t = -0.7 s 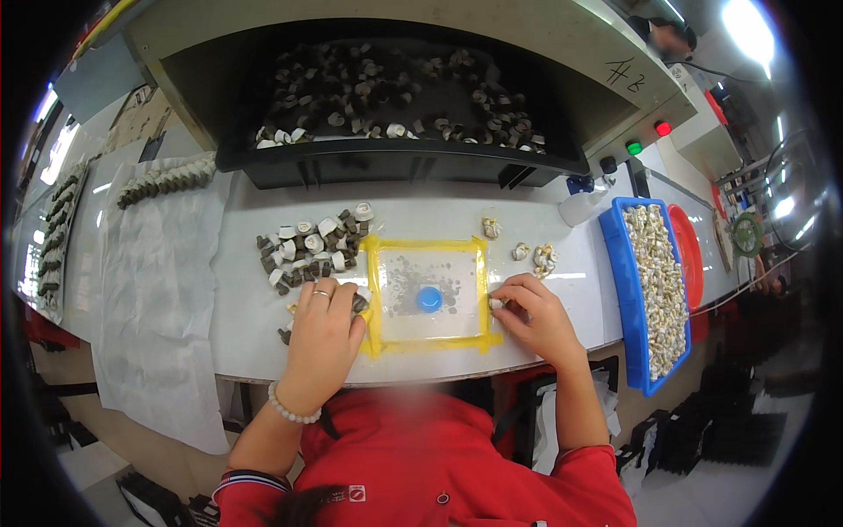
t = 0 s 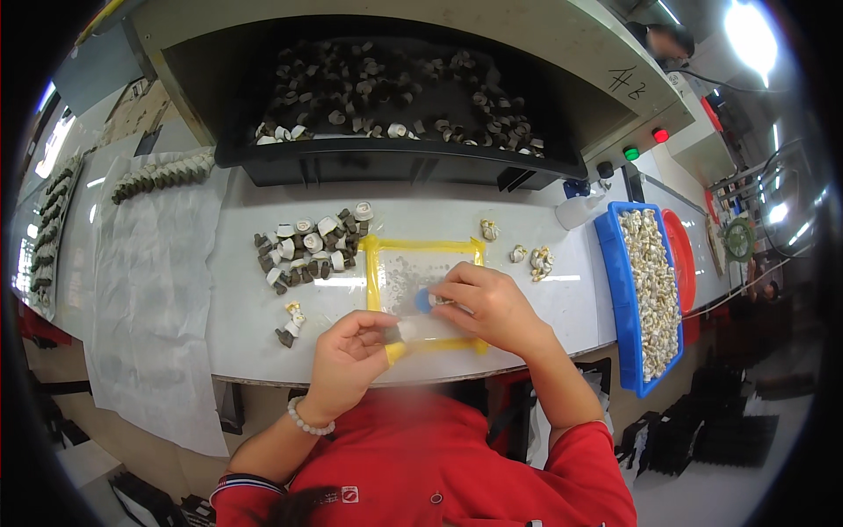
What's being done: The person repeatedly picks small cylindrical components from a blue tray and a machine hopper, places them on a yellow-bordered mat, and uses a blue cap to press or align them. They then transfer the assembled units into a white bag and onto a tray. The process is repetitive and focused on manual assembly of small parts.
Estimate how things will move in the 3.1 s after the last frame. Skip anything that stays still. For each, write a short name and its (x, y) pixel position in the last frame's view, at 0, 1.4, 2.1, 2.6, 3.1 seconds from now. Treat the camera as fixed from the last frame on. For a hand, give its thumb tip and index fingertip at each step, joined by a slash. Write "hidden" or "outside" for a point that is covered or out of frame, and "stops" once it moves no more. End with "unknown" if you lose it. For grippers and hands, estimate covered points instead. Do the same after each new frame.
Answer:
gray and white ceramic base piece: (394, 333) (407, 341) (306, 350) stops
small white and gold figurine piece: (433, 299) (426, 339) (314, 332) (312, 325) (312, 325)
small white and gold figurine piece: (518, 253) (518, 253) (517, 257) (475, 305) (436, 299)
gray and white ceramic base piece: (277, 281) (277, 281) (277, 281) (278, 286) (256, 282)
left hand: (396, 350)/(394, 321) (397, 353)/(403, 333) (307, 371)/(305, 352) (282, 300)/(276, 276) (261, 293)/(257, 266)
right hand: (442, 311)/(435, 291) (433, 351)/(423, 326) (529, 265)/(523, 252) (491, 311)/(479, 295) (448, 306)/(437, 291)

